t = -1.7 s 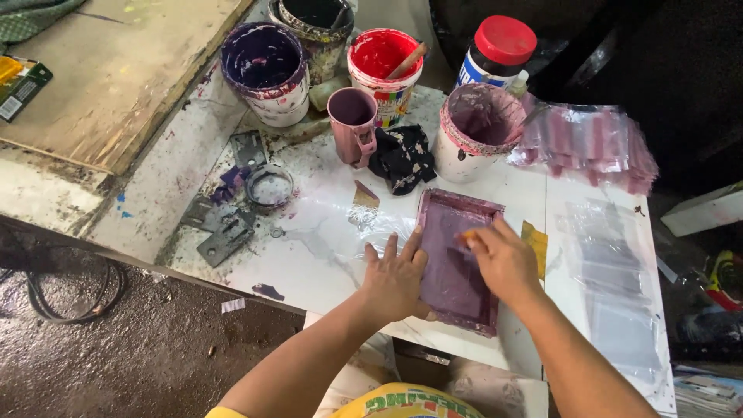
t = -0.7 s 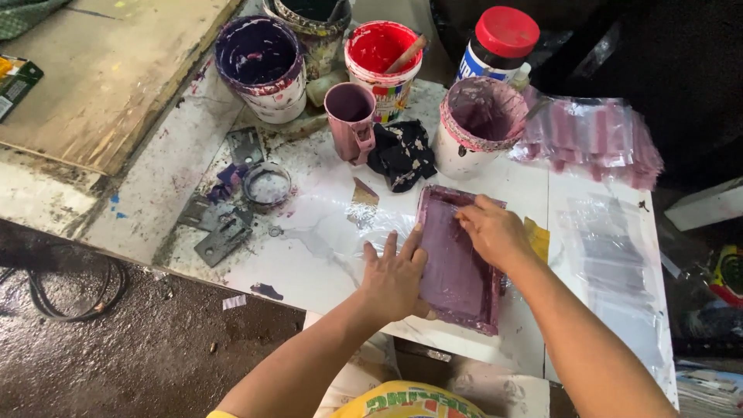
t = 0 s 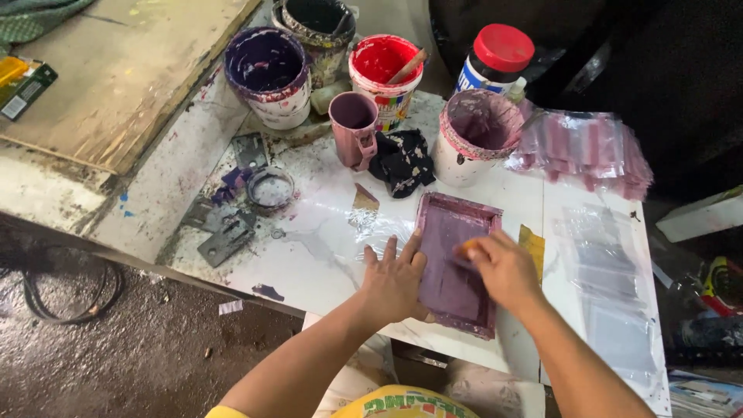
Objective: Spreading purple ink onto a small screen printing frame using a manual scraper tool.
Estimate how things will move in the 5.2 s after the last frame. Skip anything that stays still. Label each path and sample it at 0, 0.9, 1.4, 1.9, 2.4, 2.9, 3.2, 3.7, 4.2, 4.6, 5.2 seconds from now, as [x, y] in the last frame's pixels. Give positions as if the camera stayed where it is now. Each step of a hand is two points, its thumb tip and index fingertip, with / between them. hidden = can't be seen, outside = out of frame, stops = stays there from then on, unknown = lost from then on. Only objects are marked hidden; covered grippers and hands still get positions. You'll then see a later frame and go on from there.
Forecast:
small yellow scraper: [462, 251] [456, 214] [441, 275] [459, 309] [462, 234] [455, 234] [467, 218] [463, 280] [450, 302] [466, 226] [454, 272]
right hand: [470, 253]/[471, 248] [460, 217]/[458, 213] [448, 279]/[451, 284] [469, 307]/[474, 315] [460, 235]/[468, 235] [456, 235]/[458, 237] [469, 221]/[469, 222] [466, 286]/[466, 284] [453, 305]/[451, 300] [468, 230]/[471, 224] [456, 275]/[456, 280]

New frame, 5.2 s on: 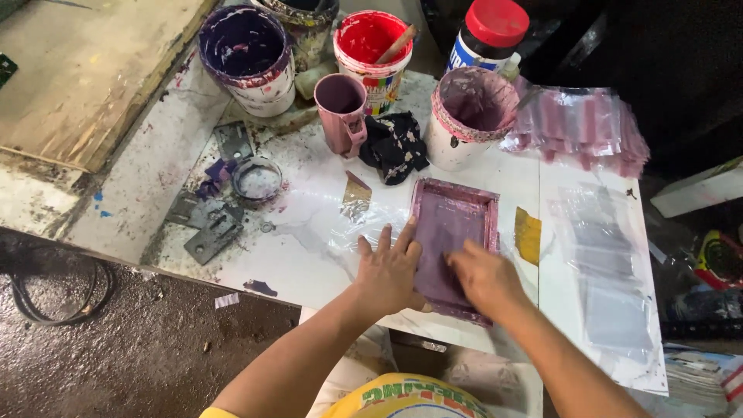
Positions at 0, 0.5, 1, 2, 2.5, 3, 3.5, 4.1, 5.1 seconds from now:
small yellow scraper: [449, 260] [460, 218] [456, 216] [460, 235] [457, 218] [453, 204] [449, 271] [449, 204] [456, 223]
right hand: [451, 263]/[451, 268] [462, 222]/[462, 221] [457, 222]/[456, 218] [464, 236]/[467, 234] [460, 220]/[461, 218] [458, 209]/[457, 209] [456, 270]/[452, 268] [451, 207]/[452, 205] [459, 226]/[458, 223]

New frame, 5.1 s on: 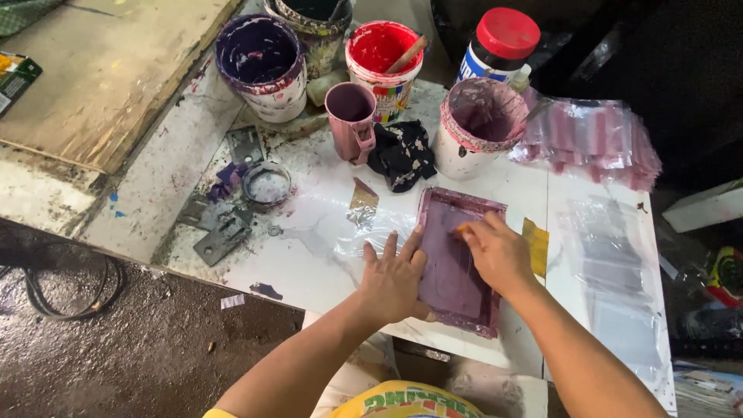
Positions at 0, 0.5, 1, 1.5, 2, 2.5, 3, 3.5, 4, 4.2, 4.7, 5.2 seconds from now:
small yellow scraper: [461, 232] [466, 206] [454, 204] [451, 295] [464, 215] [450, 291] [452, 304] [457, 316] stops
left hand: [434, 316]/[417, 262] [433, 314]/[419, 262] [430, 311]/[418, 261] [434, 319]/[418, 257] [433, 316]/[417, 263] [433, 317]/[418, 260] [436, 322]/[416, 259] [434, 296]/[414, 272] [406, 257]/[394, 241] [412, 261]/[398, 250] [415, 261]/[396, 253] [424, 255]/[407, 252]
right hand: [464, 235]/[463, 233] [472, 210]/[471, 207] [459, 209]/[459, 206] [461, 303]/[451, 293] [468, 216]/[468, 215] [462, 298]/[454, 301] [467, 319]/[451, 308] [500, 314]/[504, 293] [517, 307]/[529, 283] [516, 307]/[526, 283] [507, 312]/[515, 287] [503, 311]/[515, 290]

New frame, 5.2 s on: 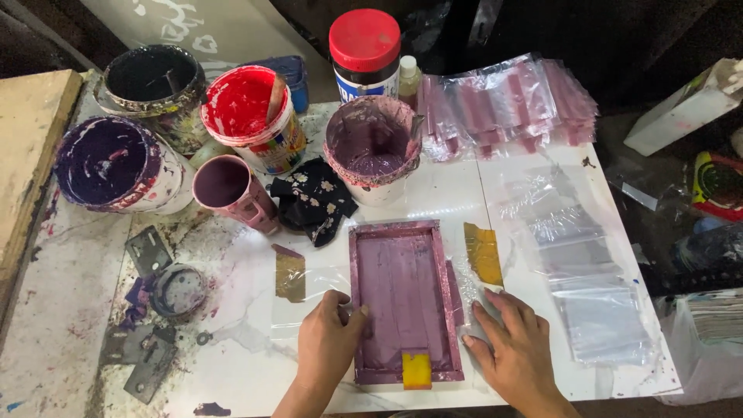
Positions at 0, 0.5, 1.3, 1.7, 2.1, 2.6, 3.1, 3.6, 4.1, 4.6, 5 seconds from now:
purple screen printing frame: [402, 301] [403, 301] [401, 301] [393, 301] [372, 310] [356, 312] [356, 316] [357, 318] [357, 322] stops
small yellow scraper: [417, 370] [417, 370] [407, 372] [400, 374] [380, 391] [365, 392] [364, 397] [366, 398] [366, 403] stops
clear plastic sheet with purple stripes: [463, 295] [463, 295] [463, 295] [463, 295] [463, 295] [463, 295] [463, 295] [431, 297] [432, 303] stops
left hand: [363, 311]/[347, 310] [362, 309]/[352, 316] [353, 310]/[351, 318] [343, 312]/[343, 317] [323, 326]/[324, 338] [306, 329]/[308, 338] [308, 333]/[312, 340] [310, 334]/[313, 339] [309, 338]/[313, 344] stops
right hand: [467, 338]/[474, 309] [467, 337]/[475, 309] [468, 339]/[475, 313] [473, 337]/[480, 306] [472, 338]/[473, 309] [475, 339]/[480, 313] [493, 291]/[492, 273] [469, 264]/[467, 264] [478, 267]/[467, 250] [484, 270]/[488, 246] [504, 295]/[509, 258]

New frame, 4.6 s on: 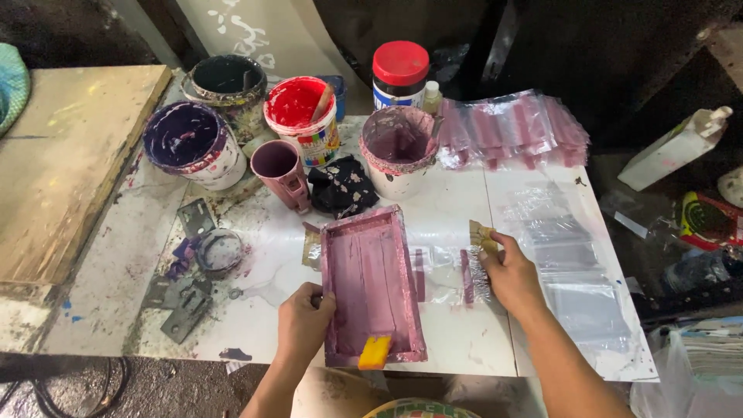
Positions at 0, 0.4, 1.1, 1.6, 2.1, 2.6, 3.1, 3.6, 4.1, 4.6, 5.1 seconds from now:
purple screen printing frame: [370, 286] [373, 288] [371, 288] [390, 305] [378, 295] [387, 299] [383, 292] [367, 286] [361, 274] [359, 271] [356, 276]
small yellow scraper: [374, 352] [377, 353] [376, 356] [397, 366] [386, 358] [396, 360] [393, 351] [379, 345] [370, 336] [366, 335] [365, 342]
clear plastic sheet with purple stripes: [437, 275] [435, 281] [436, 283] [435, 295] [442, 286] stops
left hand: [328, 296]/[331, 303] [331, 296]/[330, 306] [328, 299]/[329, 307] [346, 311]/[343, 317] [334, 303]/[336, 311] [344, 305]/[345, 311] [340, 301]/[334, 311] [326, 304]/[326, 311] [311, 285]/[310, 292] [310, 282]/[310, 290] [309, 289]/[309, 297]
right hand: [484, 253]/[489, 236] [499, 276]/[506, 248] [491, 290]/[487, 273] [492, 300]/[491, 288] [498, 304]/[502, 287] [502, 304]/[504, 291] [502, 304]/[502, 289] [498, 301]/[503, 279] [359, 339]/[362, 313] [355, 348]/[361, 311] [426, 311]/[436, 282]

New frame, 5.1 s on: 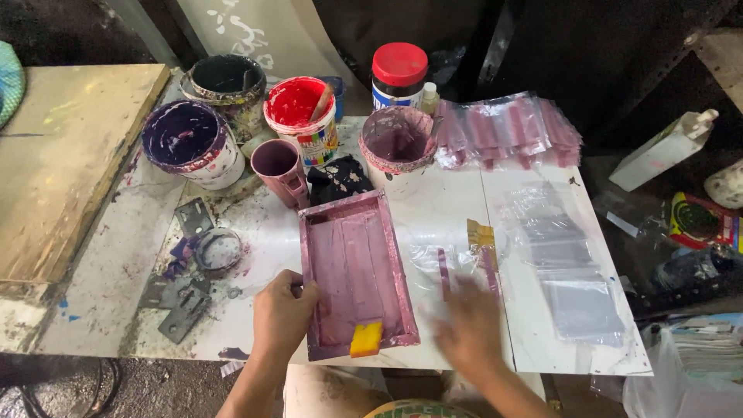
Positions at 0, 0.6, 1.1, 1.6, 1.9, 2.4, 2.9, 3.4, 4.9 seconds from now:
purple screen printing frame: [356, 274] [368, 290] [364, 288] [416, 303] [380, 280] [372, 269] [368, 270] [404, 275] [405, 274]
small yellow scraper: [366, 339] [380, 352] [376, 351] [431, 362] [394, 343] [381, 335] [380, 332] [416, 335] [414, 335]
left hand: [310, 287]/[310, 295] [325, 301]/[324, 310] [320, 301]/[321, 304] [373, 306]/[366, 310] [335, 296]/[334, 299] [321, 282]/[320, 290] [321, 282]/[322, 288] [364, 284]/[356, 291] [366, 278]/[363, 282]
right hand: [427, 308]/[436, 280] [491, 316]/[509, 293] [434, 329]/[439, 299] [504, 326]/[496, 314] [419, 356]/[417, 334] [370, 366]/[380, 347] [384, 351]/[397, 357] [466, 342]/[461, 321] [449, 346]/[454, 322]

